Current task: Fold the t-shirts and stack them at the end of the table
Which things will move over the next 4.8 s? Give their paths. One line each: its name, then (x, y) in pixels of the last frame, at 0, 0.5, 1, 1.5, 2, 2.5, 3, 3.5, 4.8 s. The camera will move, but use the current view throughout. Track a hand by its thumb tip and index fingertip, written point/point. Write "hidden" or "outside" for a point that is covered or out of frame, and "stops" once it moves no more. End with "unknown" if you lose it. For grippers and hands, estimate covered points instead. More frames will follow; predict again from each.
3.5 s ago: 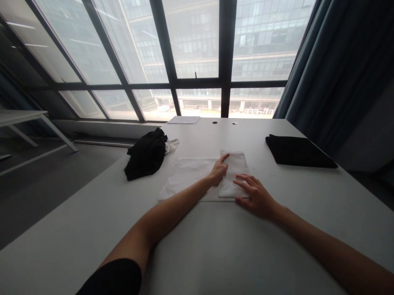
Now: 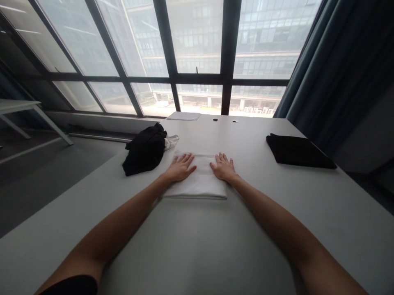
right hand: (210, 163)/(216, 156) (206, 171)/(205, 162) (222, 182)/(218, 172) (224, 195)/(209, 187) (223, 199)/(209, 186) (214, 202)/(208, 188) (224, 180)/(218, 175) (236, 169)/(230, 168) (219, 162)/(208, 164)

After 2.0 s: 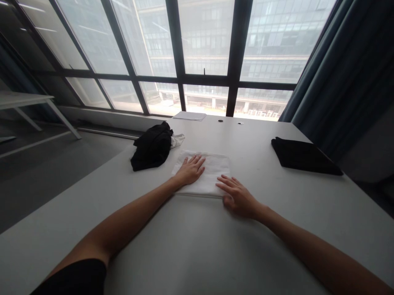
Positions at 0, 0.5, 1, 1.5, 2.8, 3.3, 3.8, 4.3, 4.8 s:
white t-shirt: (204, 175) (204, 175) (201, 176) (200, 173) (197, 171) (197, 172) (221, 157) (256, 149) (301, 170)
left hand: (204, 168)/(205, 159) (205, 170)/(206, 161) (195, 160)/(193, 152) (228, 201)/(236, 189) (219, 161)/(218, 165) (212, 166)/(211, 161) (229, 131)/(223, 111) (258, 119)/(252, 107) (283, 158)/(276, 142)
right hand: (227, 199)/(214, 185) (218, 201)/(213, 187) (229, 180)/(223, 175) (241, 170)/(235, 169) (225, 162)/(213, 164) (221, 166)/(215, 171) (229, 161)/(218, 163) (272, 167)/(263, 164) (330, 171)/(324, 161)

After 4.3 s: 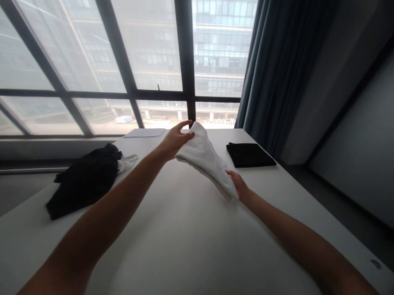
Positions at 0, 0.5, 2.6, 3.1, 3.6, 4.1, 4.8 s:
white t-shirt: (206, 160) (247, 170) (259, 132) (254, 150) stops
left hand: (199, 134)/(194, 123) (229, 163)/(224, 150) (244, 134)/(237, 125) (238, 151)/(233, 143) (242, 153)/(240, 145) (247, 164)/(245, 156) (245, 161)/(246, 159)
right hand: (224, 173)/(217, 171) (265, 166)/(261, 158) unknown

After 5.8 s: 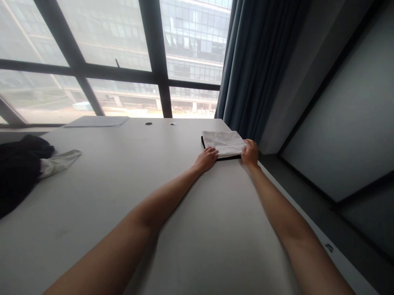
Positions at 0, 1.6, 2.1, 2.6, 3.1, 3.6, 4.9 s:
black t-shirt with white logo: (18, 172) (18, 172) (18, 172) (18, 172) (18, 172) (18, 172) outside
left hand: (218, 156)/(220, 152) (210, 162)/(210, 150) (153, 178)/(154, 163) (127, 185)/(132, 175) (128, 185)/(133, 175) (128, 184)/(133, 175) (24, 187)/outside
right hand: (243, 148)/(242, 141) (205, 156)/(204, 150) (180, 166)/(181, 159) (169, 175)/(169, 168) (171, 175)/(170, 168) stops

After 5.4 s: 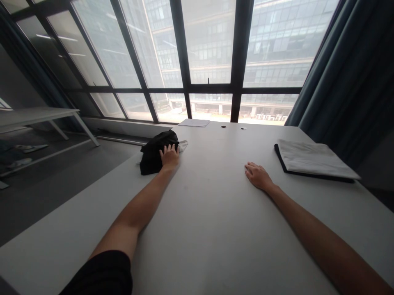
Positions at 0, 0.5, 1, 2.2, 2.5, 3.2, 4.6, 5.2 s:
black t-shirt with white logo: (159, 152) (177, 152) (199, 157) (228, 156) (230, 156) (222, 156) (213, 158) (213, 157)
left hand: (178, 149)/(175, 145) (204, 159)/(203, 155) (228, 181)/(231, 170) (217, 171)/(219, 161) (215, 168)/(218, 164) (203, 154)/(206, 152) unknown
right hand: (246, 171)/(244, 166) (246, 171)/(244, 166) (246, 171)/(244, 166) (258, 164)/(259, 169) (242, 176)/(237, 169) (254, 167)/(252, 158) (246, 168)/(243, 169) (238, 177)/(236, 168)

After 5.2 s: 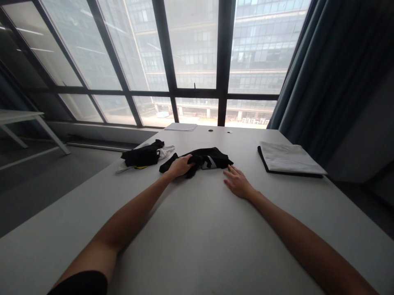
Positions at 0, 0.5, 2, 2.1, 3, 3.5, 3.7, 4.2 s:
black t-shirt with white logo: (199, 161) (205, 169) (197, 183) (197, 183) (214, 187) (230, 212) stops
left hand: (195, 162)/(194, 158) (204, 166)/(204, 162) (192, 165)/(188, 159) (196, 167)/(193, 160) (199, 168)/(194, 161) (211, 181)/(212, 170) (212, 180)/(211, 169) (209, 178)/(210, 170)
right hand: (225, 180)/(223, 172) (226, 180)/(224, 175) (222, 184)/(219, 186) (223, 183)/(216, 177) (280, 199)/(274, 188) (247, 179)/(242, 179) (234, 178)/(233, 179) (224, 178)/(223, 177)

